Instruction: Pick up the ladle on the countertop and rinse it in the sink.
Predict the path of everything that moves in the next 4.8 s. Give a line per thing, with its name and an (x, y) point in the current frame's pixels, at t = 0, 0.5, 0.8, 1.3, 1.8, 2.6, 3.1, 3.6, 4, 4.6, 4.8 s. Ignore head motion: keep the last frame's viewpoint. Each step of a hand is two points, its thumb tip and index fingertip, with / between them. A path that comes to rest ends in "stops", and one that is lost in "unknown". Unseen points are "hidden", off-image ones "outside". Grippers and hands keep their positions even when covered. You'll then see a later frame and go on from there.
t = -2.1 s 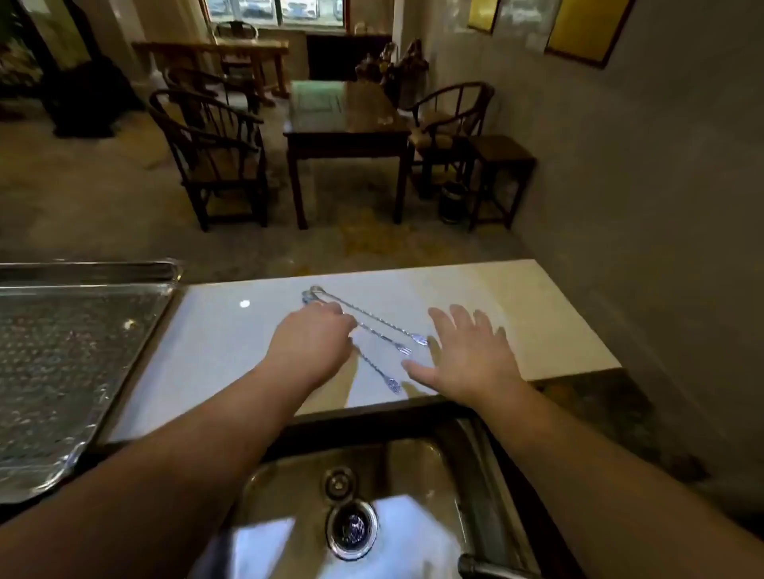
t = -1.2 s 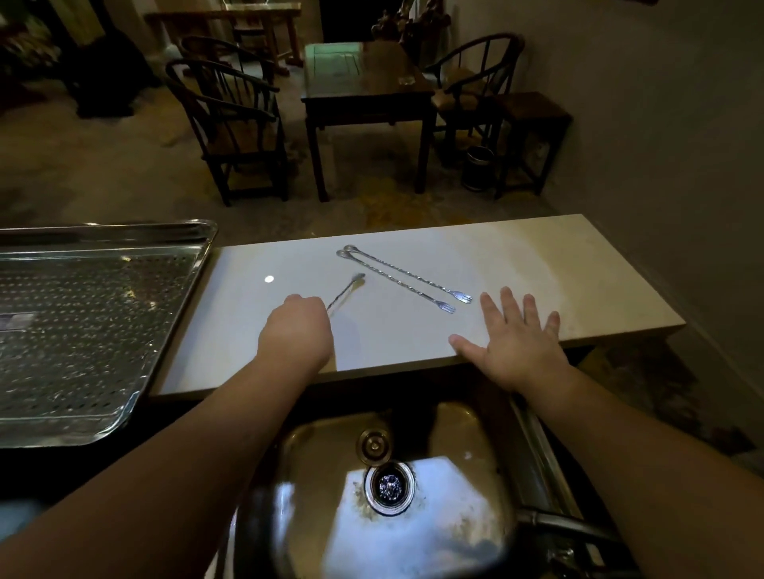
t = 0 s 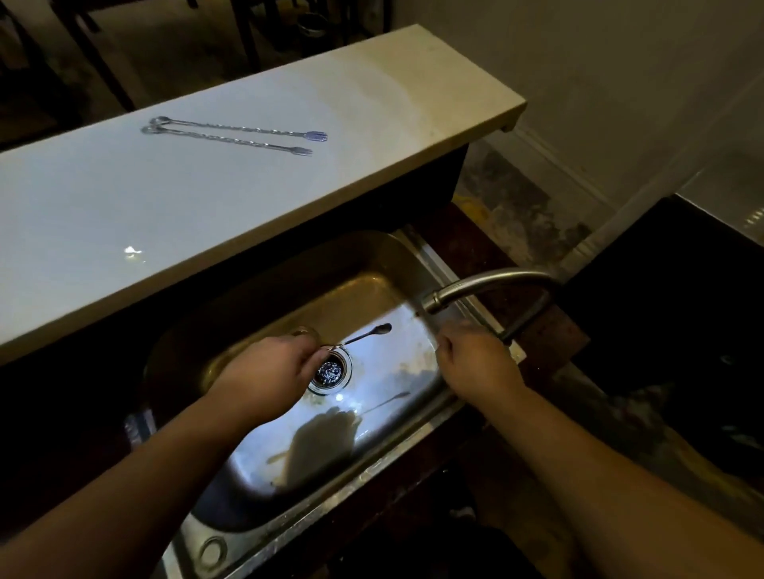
left hand: (326, 351)/(310, 363) (328, 357)/(309, 369) (332, 362)/(329, 365) (335, 356)/(320, 361) (334, 359)/(317, 360) (338, 359)/(325, 355) (340, 361)/(329, 358) (344, 358)/(334, 352) (343, 356)/(331, 354) (340, 361)/(332, 356) (338, 365)/(323, 360)
right hand: (442, 343)/(442, 346) (368, 329)/(364, 336) (385, 336)/(371, 343) (379, 336)/(371, 341) (380, 331)/(371, 338) (379, 332)/(374, 332) (383, 332)/(377, 334) (386, 322)/(379, 341) (387, 333)/(379, 333) (381, 330)/(378, 340) (384, 317)/(378, 340)

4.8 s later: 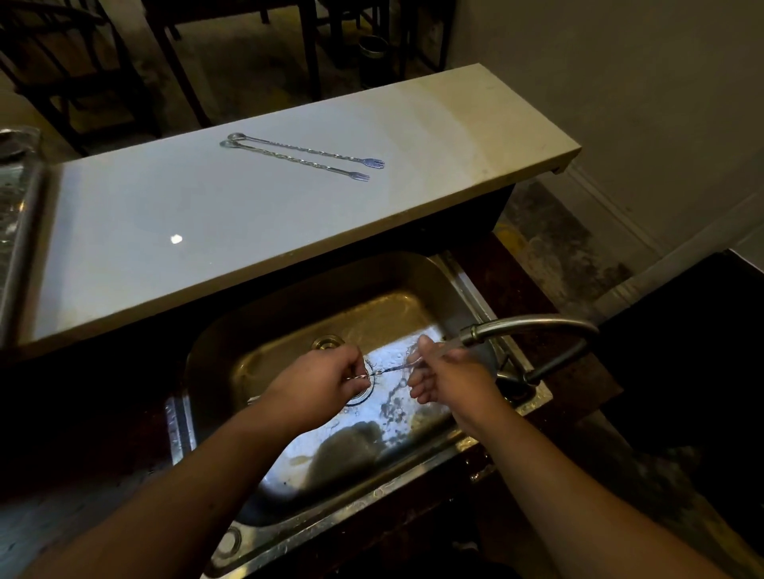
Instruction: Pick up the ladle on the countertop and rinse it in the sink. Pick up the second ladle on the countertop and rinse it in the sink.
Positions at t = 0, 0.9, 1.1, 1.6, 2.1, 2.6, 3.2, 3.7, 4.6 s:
twisted metal bar spoon: (352, 378) (287, 409) (285, 417) (282, 436) (285, 432) (289, 426) stops
twisted metal bar spoon: (294, 159) (294, 159) (294, 159) (294, 159) (294, 159) (308, 156) (201, 227) (316, 354) (354, 375)
left hand: (368, 381)/(355, 375) (285, 389)/(286, 404) (286, 403)/(285, 411) (284, 420)/(271, 434) (269, 304)/(270, 342) (305, 131)/(274, 153) (206, 210)/(190, 217) (323, 360)/(317, 354) (367, 376)/(359, 376)
right hand: (417, 341)/(409, 363) (317, 254)/(321, 216) (318, 260)/(320, 217) (320, 263)/(320, 220) (323, 269)/(318, 218) (330, 267)/(321, 206) (326, 272)/(318, 209) (380, 338)/(392, 295) (416, 344)/(404, 357)

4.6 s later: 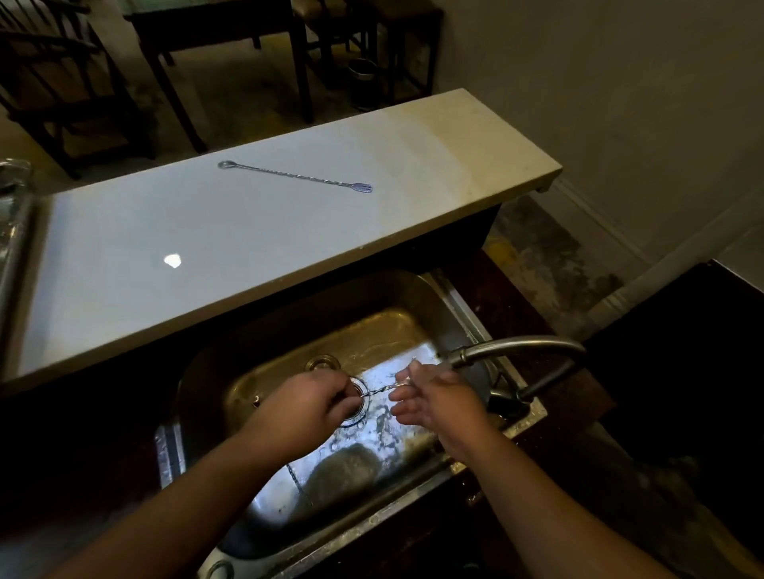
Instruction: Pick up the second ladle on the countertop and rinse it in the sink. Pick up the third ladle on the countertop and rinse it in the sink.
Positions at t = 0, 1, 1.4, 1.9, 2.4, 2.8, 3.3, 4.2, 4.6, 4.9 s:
twisted metal bar spoon: (346, 399) (342, 398) (344, 398) (348, 396) (345, 396) (346, 397) (322, 390) (303, 435) (308, 443) (308, 443)
left hand: (359, 399)/(351, 399) (360, 399)/(348, 399) (362, 400)/(346, 399) (363, 398)/(351, 395) (358, 397)/(352, 393) (362, 401)/(351, 400) (335, 383)/(321, 392) (304, 424)/(295, 430) (273, 394)/(279, 411) (218, 254)/(233, 296)
right hand: (408, 365)/(397, 378) (412, 374)/(398, 381) (411, 374)/(399, 386) (410, 375)/(402, 380) (407, 380)/(402, 381) (412, 374)/(403, 384) (341, 293)/(344, 253) (288, 283)/(288, 247) (293, 289)/(289, 251) (284, 286)/(281, 239)

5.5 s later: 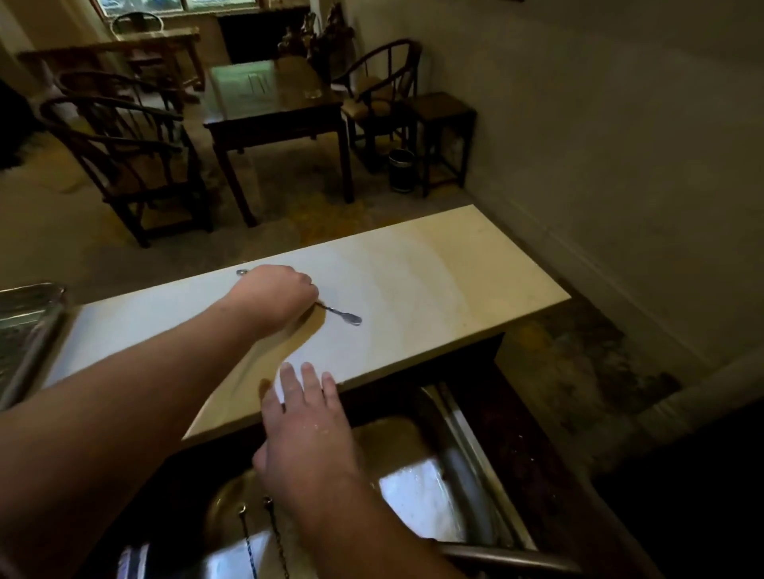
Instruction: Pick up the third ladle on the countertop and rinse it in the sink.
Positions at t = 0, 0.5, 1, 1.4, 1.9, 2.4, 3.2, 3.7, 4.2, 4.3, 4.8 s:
twisted metal bar spoon: (301, 296) (219, 368) outside (292, 578) (298, 574) (300, 569) (305, 568) stops
left hand: (300, 300)/(300, 298) (237, 358)/(230, 361) outside outside outside/(290, 576) (301, 578)/(288, 573) (312, 575)/(303, 563) (314, 571)/(306, 564) (310, 569)/(304, 563) (313, 578)/(304, 562) (314, 570)/(306, 569)
right hand: (259, 437)/(267, 374) (265, 427)/(265, 372) (381, 545)/(375, 529) (388, 546)/(377, 540) (388, 541)/(371, 551) (382, 536)/(367, 547) (387, 540)/(376, 537) (384, 539)/(376, 544) (383, 543)/(377, 551) (387, 542)/(378, 549) (383, 536)/(369, 550)

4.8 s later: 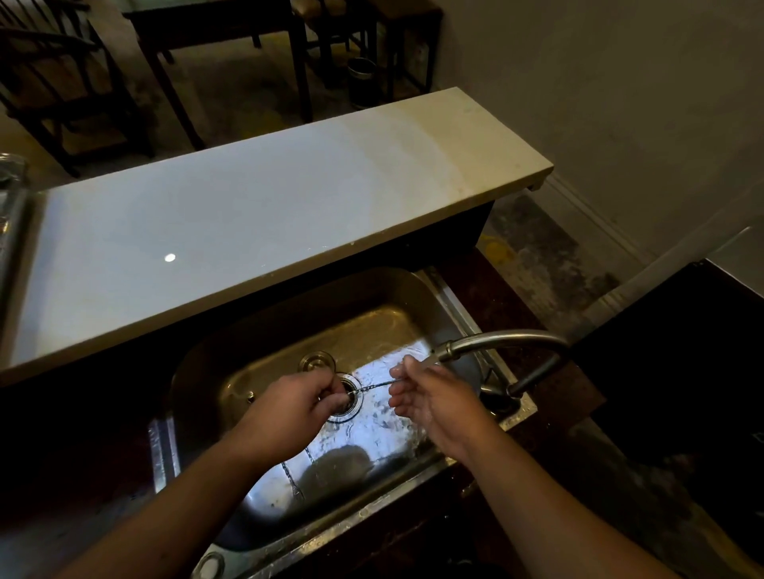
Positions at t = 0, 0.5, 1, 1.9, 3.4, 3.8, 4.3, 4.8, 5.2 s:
twisted metal bar spoon: (284, 466) (284, 466) (267, 430) (345, 384) (349, 384) (345, 382) (348, 387) stops
twisted metal bar spoon: (308, 452) (308, 452) (273, 425) (346, 383) (350, 383) (346, 381) (349, 385) stops
twisted metal bar spoon: (337, 395) (389, 399) (379, 382) (341, 389) (345, 388) (341, 386) (345, 390) stops
left hand: (343, 396)/(337, 396) (297, 388)/(288, 412) (291, 431)/(268, 431) (350, 391)/(345, 397) (366, 388)/(351, 394) (357, 383)/(369, 376) (367, 388)/(361, 395) (352, 390)/(340, 399) (358, 398)/(348, 392)
right hand: (402, 361)/(390, 373) (402, 376)/(392, 398) (382, 363)/(375, 370) (419, 359)/(387, 384) (406, 364)/(395, 369) (411, 346)/(391, 371) (400, 357)/(390, 371) (408, 363)/(391, 373) (397, 369)/(393, 373)

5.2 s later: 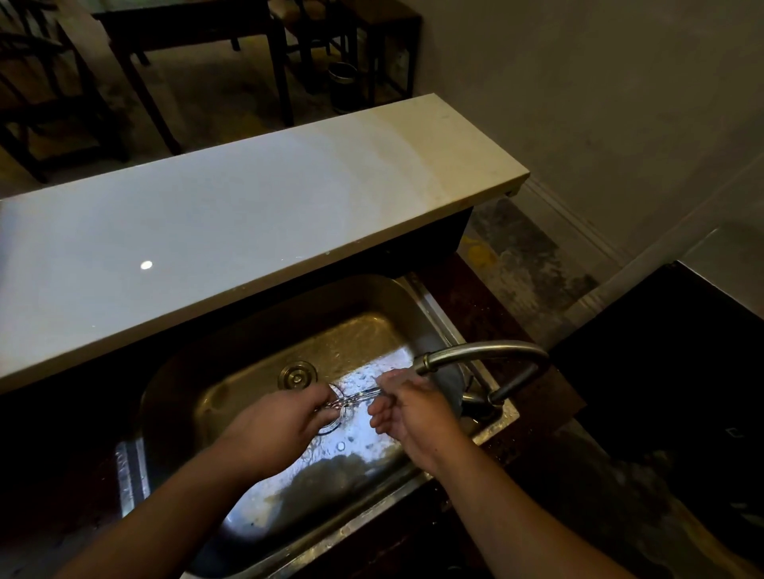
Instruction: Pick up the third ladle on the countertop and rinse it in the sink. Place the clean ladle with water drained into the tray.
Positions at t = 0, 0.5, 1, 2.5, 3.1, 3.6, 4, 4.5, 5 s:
twisted metal bar spoon: (320, 408) (318, 410) (310, 388) hidden hidden outside outside outside hidden
twisted metal bar spoon: (320, 408) (318, 410) (310, 388) hidden hidden outside outside outside outside
twisted metal bar spoon: (320, 408) (318, 410) (310, 388) hidden hidden outside outside outside outside
left hand: (336, 413)/(327, 406) (338, 409)/(323, 414) (326, 381)/(313, 399) unknown
right hand: (377, 381)/(373, 385) (385, 382)/(377, 386) (449, 392)/(453, 382) unknown

